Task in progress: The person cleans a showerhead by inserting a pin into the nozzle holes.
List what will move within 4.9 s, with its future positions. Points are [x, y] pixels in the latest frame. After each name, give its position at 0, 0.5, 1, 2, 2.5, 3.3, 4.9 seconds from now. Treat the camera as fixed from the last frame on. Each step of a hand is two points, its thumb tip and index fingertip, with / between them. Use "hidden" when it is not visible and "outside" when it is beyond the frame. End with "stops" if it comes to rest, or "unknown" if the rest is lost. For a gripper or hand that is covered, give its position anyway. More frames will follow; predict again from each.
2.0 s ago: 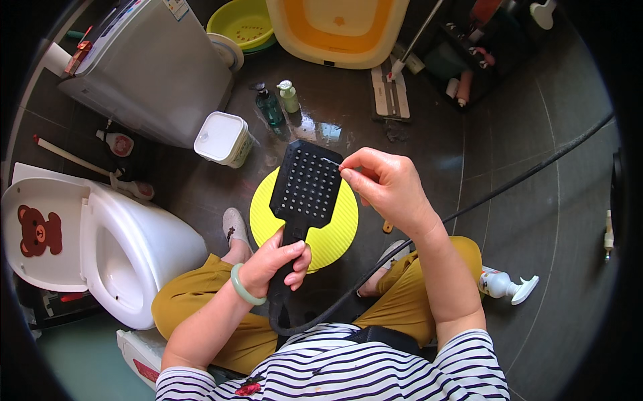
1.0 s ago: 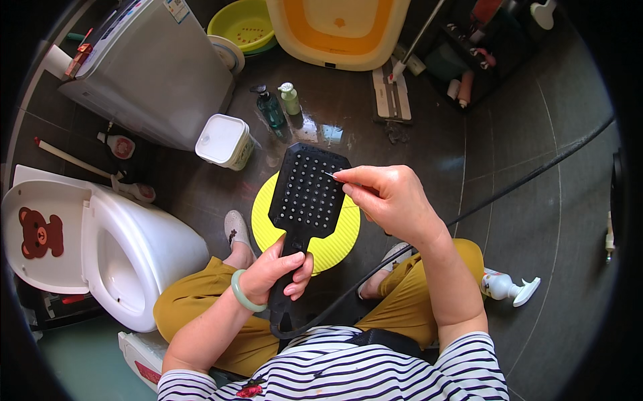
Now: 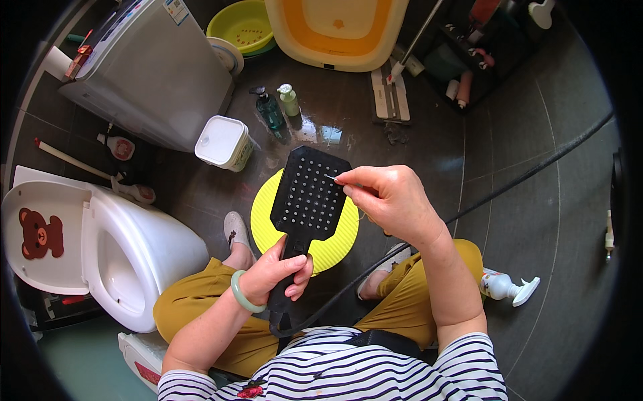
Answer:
left hand: [296, 241]/[303, 235] [298, 243]/[302, 230] [306, 243]/[301, 225] [307, 241]/[287, 218] [306, 240]/[299, 229] [290, 232]/[297, 228] [289, 237]/[293, 242]

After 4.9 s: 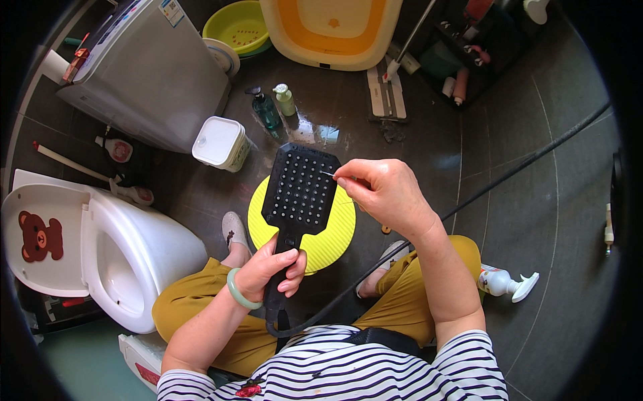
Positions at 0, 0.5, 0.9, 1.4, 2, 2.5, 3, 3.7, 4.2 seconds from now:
left hand: [287, 234]/[290, 240] [287, 235]/[294, 231] [291, 237]/[295, 229] [295, 237]/[294, 233] [300, 233]/[294, 222] [300, 231]/[294, 218] [301, 236]/[295, 227] [301, 233]/[295, 221] [297, 231]/[295, 222]

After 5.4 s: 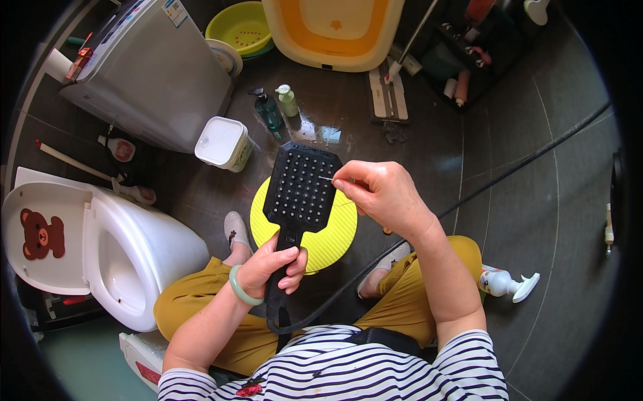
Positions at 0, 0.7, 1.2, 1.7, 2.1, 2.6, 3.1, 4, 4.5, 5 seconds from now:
left hand: [287, 233]/[295, 229] [289, 233]/[295, 234] [294, 235]/[293, 238] [304, 238]/[297, 220] [303, 235]/[293, 220] [304, 238]/[288, 214] [302, 234]/[296, 219] [292, 235]/[298, 228] [292, 237]/[299, 227] [300, 240]/[297, 227]

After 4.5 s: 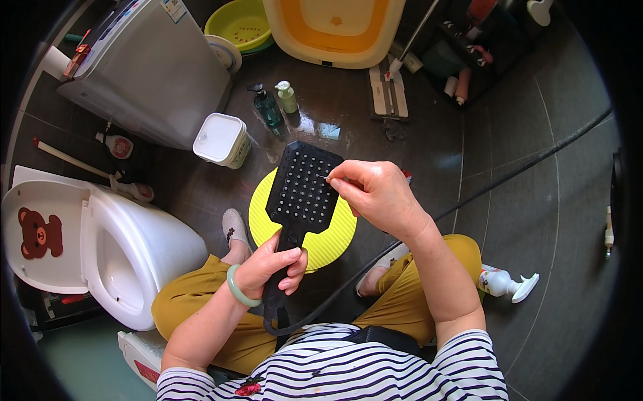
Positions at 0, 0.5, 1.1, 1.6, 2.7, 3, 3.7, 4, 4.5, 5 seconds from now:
black handheld showerhead: [300, 199] [304, 202] [303, 205] [310, 209] [303, 201] [304, 200] [304, 202] stops
thin metal pin with thread: [323, 177] [329, 182] [322, 183] [334, 186] [318, 183] [318, 182] [319, 183] [319, 183] [319, 184] [322, 191]
left hand: [292, 235]/[299, 225] [300, 238]/[297, 225] [300, 236]/[292, 223] [304, 238]/[288, 217] [296, 235]/[300, 224] [297, 235]/[299, 219] [296, 234]/[300, 227] [297, 236]/[301, 221] [298, 237]/[301, 222] [305, 238]/[298, 223]
right hand: [327, 165]/[328, 164] [331, 171]/[332, 168] [324, 172]/[334, 175] [332, 166]/[338, 167] [321, 169]/[323, 165] [321, 171]/[324, 168] [320, 171]/[323, 167] [321, 170]/[323, 168] [322, 171]/[324, 169] [322, 178]/[329, 180]

